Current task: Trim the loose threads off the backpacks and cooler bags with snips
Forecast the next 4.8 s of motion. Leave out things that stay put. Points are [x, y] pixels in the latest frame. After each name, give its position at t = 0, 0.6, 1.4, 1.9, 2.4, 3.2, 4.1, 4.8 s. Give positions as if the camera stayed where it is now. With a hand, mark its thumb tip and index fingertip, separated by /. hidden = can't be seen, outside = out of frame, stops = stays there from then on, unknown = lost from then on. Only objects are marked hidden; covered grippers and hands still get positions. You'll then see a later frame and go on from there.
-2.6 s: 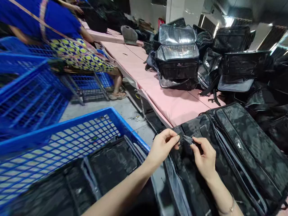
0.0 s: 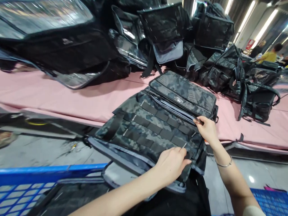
thread snips with red ribbon: [200, 122] [200, 149] [201, 165] [206, 165] [199, 175] [204, 165] [203, 163] [203, 162]
left hand: [187, 160]/[183, 159] [190, 168]/[193, 173] [185, 159]/[181, 168] [181, 162]/[187, 161] [183, 167]/[191, 167] [188, 168]/[190, 169] [188, 172]/[191, 172] [188, 171]/[192, 173]
right hand: [195, 119]/[194, 120] [194, 146]/[191, 145] [199, 170]/[200, 162] [205, 169]/[203, 165] [202, 180]/[202, 177] [202, 170]/[202, 162] [201, 168]/[201, 161] [200, 167]/[200, 161]

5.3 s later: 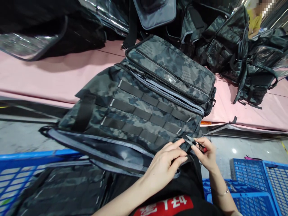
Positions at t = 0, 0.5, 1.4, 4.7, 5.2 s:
camouflage backpack: [146, 106] [145, 101] [145, 105] hidden [151, 101]
thread snips with red ribbon: [196, 143] [192, 142] [198, 138] [216, 125] [218, 99]
left hand: [184, 157]/[188, 161] [185, 158]/[186, 158] [182, 151]/[183, 159] unknown
right hand: [193, 147]/[194, 143] [189, 145]/[191, 142] [197, 141]/[198, 138] [220, 124]/[212, 125] [212, 97]/[214, 99]

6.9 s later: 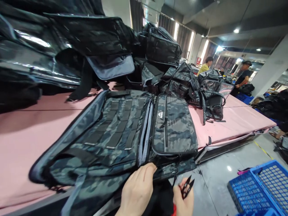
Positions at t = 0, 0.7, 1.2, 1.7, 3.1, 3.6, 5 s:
camouflage backpack: [128, 137] [127, 138] [126, 138] [130, 140] [129, 131] [128, 133] [129, 137]
thread snips with red ribbon: [186, 188] [167, 170] [165, 169] [167, 173] [169, 194] [175, 187] [177, 183]
left hand: [153, 170]/[155, 171] [152, 171]/[155, 170] [151, 172]/[153, 171] [150, 172]/[150, 174] [132, 169]/[132, 171] [164, 164]/[165, 163] [131, 193]/[134, 187]
right hand: [176, 184]/[180, 185] [169, 174]/[166, 168] [168, 173]/[165, 168] [171, 177]/[168, 173] [158, 191]/[155, 192] [165, 187]/[162, 187] [172, 187]/[173, 177]

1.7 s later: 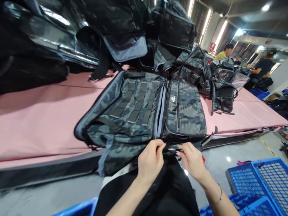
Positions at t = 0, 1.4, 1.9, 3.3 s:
camouflage backpack: [146, 117] [145, 110] [144, 112] [145, 114]
thread snips with red ribbon: [176, 150] [176, 167] [182, 162] [185, 160]
left hand: [162, 147]/[162, 148] [147, 142]/[147, 143] [175, 141]/[176, 141] [148, 158]/[150, 155]
right hand: [180, 154]/[177, 150] [167, 163]/[165, 164] [173, 161]/[171, 161] [180, 162]/[181, 154]

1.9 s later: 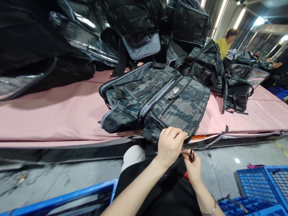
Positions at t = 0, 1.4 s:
left hand: [186, 135]/[187, 135] [161, 148]/[163, 146]
right hand: [183, 154]/[181, 154] [190, 155]/[192, 148]

